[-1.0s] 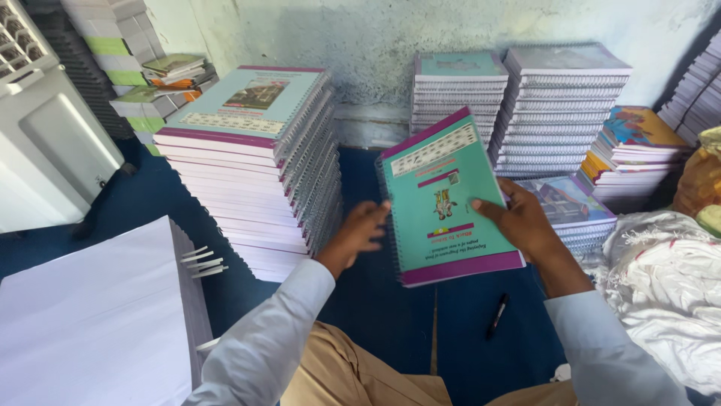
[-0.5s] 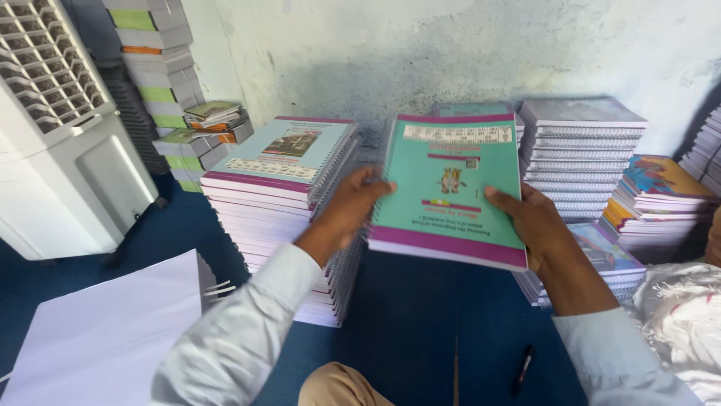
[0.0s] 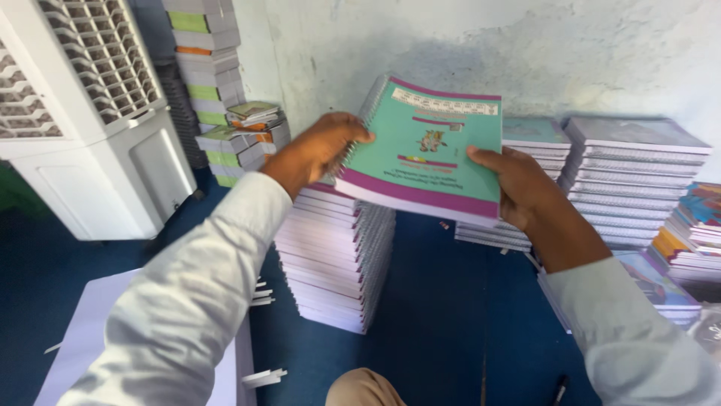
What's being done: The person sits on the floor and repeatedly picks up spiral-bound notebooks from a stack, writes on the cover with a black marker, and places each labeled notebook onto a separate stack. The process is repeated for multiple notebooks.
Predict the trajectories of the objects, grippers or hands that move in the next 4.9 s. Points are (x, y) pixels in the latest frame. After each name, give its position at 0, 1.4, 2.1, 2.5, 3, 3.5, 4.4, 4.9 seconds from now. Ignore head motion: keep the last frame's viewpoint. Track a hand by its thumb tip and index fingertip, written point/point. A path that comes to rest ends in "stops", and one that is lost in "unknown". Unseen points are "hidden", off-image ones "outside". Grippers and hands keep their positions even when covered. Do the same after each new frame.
teal spiral notebook with purple borders: (428, 147) (328, 148) stops
left hand: (369, 136)/(366, 134) (291, 138)/(275, 117) (289, 138)/(282, 129) (291, 138)/(285, 132) (289, 139)/(284, 132) (290, 134)/(281, 119) (492, 287)/(496, 267) (529, 344)/(529, 328)
right hand: (473, 150)/(465, 155) (356, 153)/(381, 175) (361, 149)/(386, 153) (364, 154)/(385, 154) (362, 153)/(377, 163) (397, 157)/(396, 162) (530, 261)/(517, 271) (591, 313)/(576, 323)

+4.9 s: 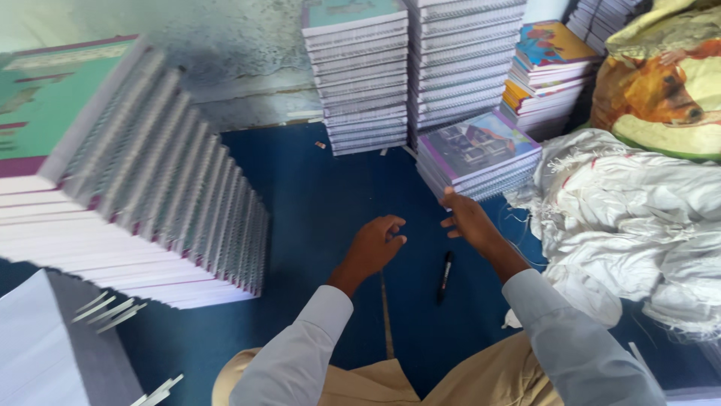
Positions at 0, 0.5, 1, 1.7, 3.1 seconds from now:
purple spiral notebook with house picture: (478, 143) (478, 143) (478, 143) (479, 146) (461, 154)
left hand: (404, 240)/(403, 223) (436, 225)/(433, 217) (443, 175)/(442, 183) (446, 162)/(449, 172) (435, 174)/(435, 183)
right hand: (450, 189)/(445, 200) (469, 206)/(466, 205) (473, 200)/(472, 200) (473, 206)/(476, 204) (467, 212)/(472, 210)

